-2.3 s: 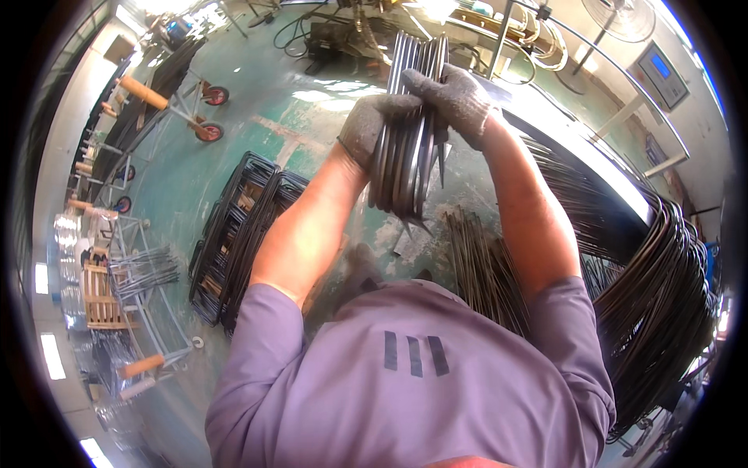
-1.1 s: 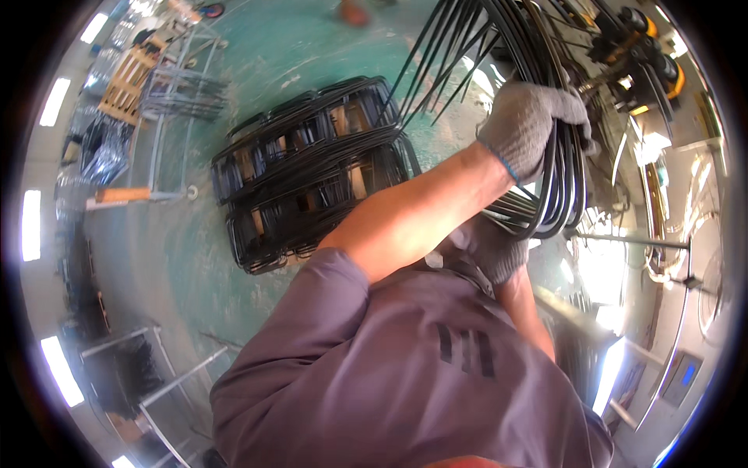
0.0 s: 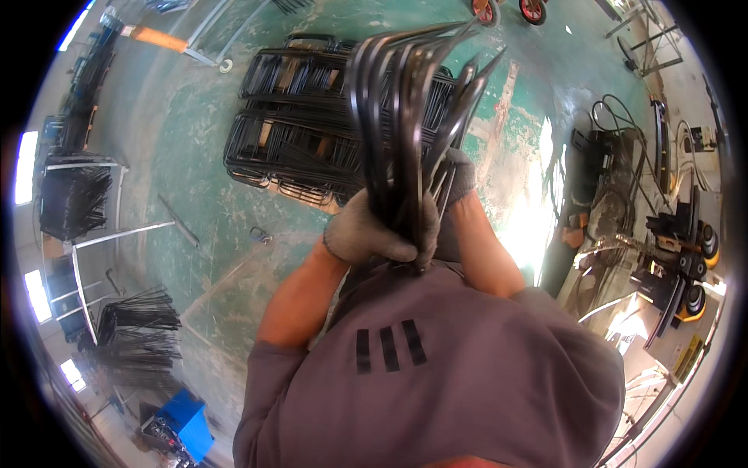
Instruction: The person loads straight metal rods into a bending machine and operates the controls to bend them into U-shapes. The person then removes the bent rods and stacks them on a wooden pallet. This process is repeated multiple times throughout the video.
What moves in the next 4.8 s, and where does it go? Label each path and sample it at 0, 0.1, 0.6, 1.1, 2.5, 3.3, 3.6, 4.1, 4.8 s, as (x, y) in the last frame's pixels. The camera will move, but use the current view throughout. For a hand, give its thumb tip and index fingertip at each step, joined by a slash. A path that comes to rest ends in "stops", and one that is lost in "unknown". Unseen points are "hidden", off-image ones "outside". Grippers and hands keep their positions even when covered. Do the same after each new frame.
bundle of U-shaped metal rods: (403, 140) (386, 127) (362, 151) (378, 158) (460, 43) (460, 43) (460, 43) (460, 43) hidden
left hand: (419, 260)/(432, 221) (423, 246)/(436, 205) (346, 189)/(342, 175) (350, 210)/(349, 210) (413, 202)/(411, 203) (539, 22)/(532, 21) outside outside outside
right hand: (449, 147)/(443, 151) (447, 127)/(444, 132) (437, 122)/(439, 125) (429, 140)/(433, 139) (523, 142)/(526, 144) (602, 8)/(602, 6) (588, 1)/(589, 2) outside/(590, 2) outside

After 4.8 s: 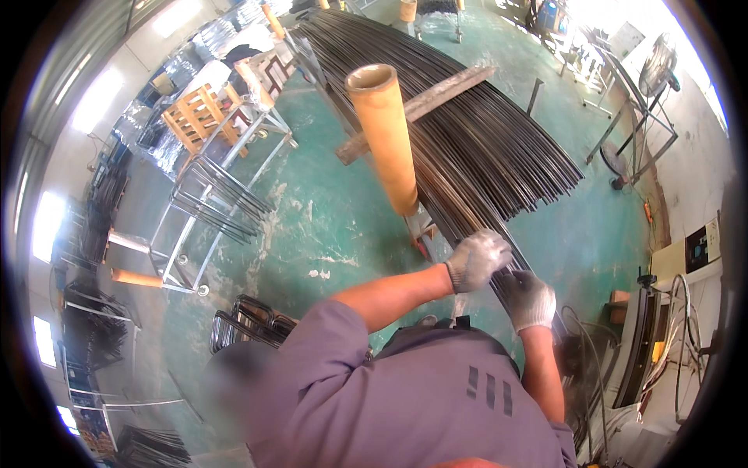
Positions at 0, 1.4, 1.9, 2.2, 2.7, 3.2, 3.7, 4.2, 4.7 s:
long thin dark metal rods: hidden (437, 261) (442, 265) (474, 259) (475, 208) (526, 236) (544, 369) (591, 402) (588, 435)
left hand: (499, 270)/(504, 262) (465, 232)/(462, 227) (467, 232)/(472, 237) (519, 256)/(521, 256) (500, 185)/(504, 189) (572, 258)/(572, 265) (638, 350)/(637, 351) (672, 289)/(669, 300) (668, 347)/(665, 354)
right hand: (511, 278)/(516, 275) (492, 286)/(494, 284) (530, 336)/(531, 336) (519, 302)/(531, 291) (584, 407)/(587, 407) outside outside outside outside

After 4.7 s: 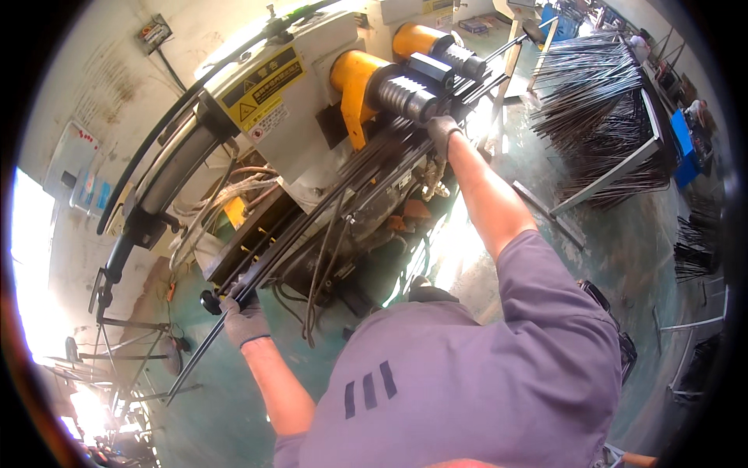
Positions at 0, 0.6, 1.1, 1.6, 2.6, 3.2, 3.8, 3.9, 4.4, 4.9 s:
long thin dark metal rods: (348, 193) (358, 184) (362, 184) (370, 192) (403, 182) stops
left hand: (223, 297)/(230, 288) (227, 290)/(234, 281) (246, 265)/(255, 258) (261, 256)/(269, 251) (306, 246)/(318, 238) (342, 293)/(340, 293) (393, 254)/(389, 258) (389, 256)/(385, 257) (373, 281)/(375, 279) (388, 275)/(390, 270)
right hand: (438, 146)/(432, 134) (426, 123)/(430, 124) (421, 127)/(425, 129) (424, 125)/(426, 128) (463, 153)/(465, 153) (491, 245)/(497, 247) (482, 198)/(485, 201) (488, 206)/(492, 211) (519, 255)/(525, 261) (514, 217)/(517, 221)

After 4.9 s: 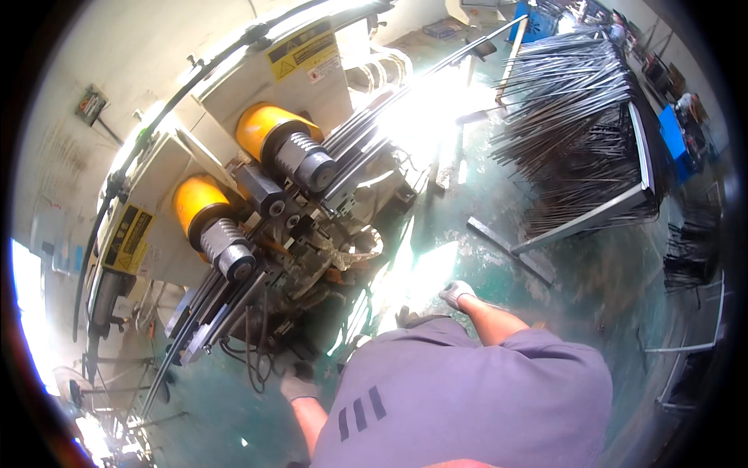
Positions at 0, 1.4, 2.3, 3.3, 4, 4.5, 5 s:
long thin dark metal rods: (278, 211) (285, 214) (286, 216) (285, 214) (281, 217) (279, 216) (347, 314)
left hand: (289, 363)/(291, 358) (87, 146)/(91, 143) (78, 135)/(84, 131) (94, 161)/(98, 157) (96, 161)/(97, 170) (93, 169)/(92, 181) (149, 346)/(142, 349)
right hand: (438, 293)/(446, 293) outside outside outside outside (220, 6)/outside unknown

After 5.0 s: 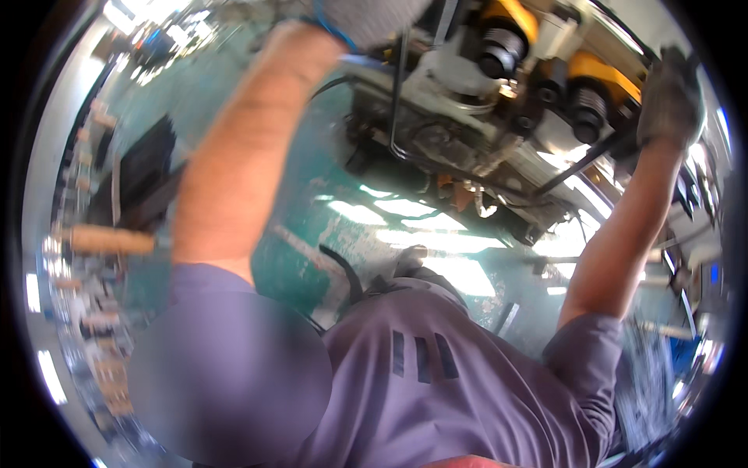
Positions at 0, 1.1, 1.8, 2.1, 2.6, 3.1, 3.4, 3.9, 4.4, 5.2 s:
long thin dark metal rods: (467, 175) (368, 439) (400, 439) (399, 434) (402, 432) (395, 438) outside (481, 465) (486, 378) (418, 358)
left hand: outside (350, 435)/(352, 433) (399, 437)/(401, 439) (401, 430)/(403, 430) (407, 428)/(408, 429) (384, 443)/(385, 441) outside outside (482, 378)/(480, 374) (421, 354)/(423, 351)

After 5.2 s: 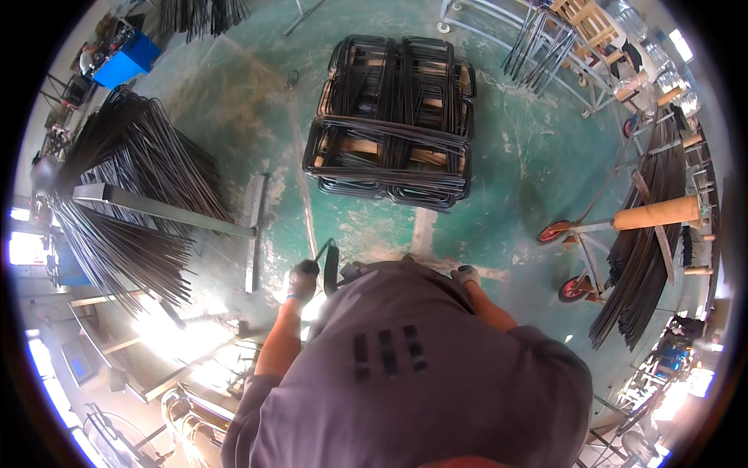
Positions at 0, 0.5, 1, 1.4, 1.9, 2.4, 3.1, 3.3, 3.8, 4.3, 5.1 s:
long thin dark metal rods: (316, 260) (315, 265) (327, 263) (318, 271) (322, 267) (321, 253) (320, 250) (312, 260) (323, 254) (321, 240) (327, 256)
left hand: (314, 267)/(314, 267) (314, 272)/(315, 277) (327, 270)/(327, 274) (319, 279)/(318, 284) (324, 275)/(325, 279) (321, 261)/(320, 264) (318, 258)/(318, 260) (312, 269)/(311, 272) (324, 262)/(322, 265) (319, 249)/(320, 250) (321, 268)/(324, 265)

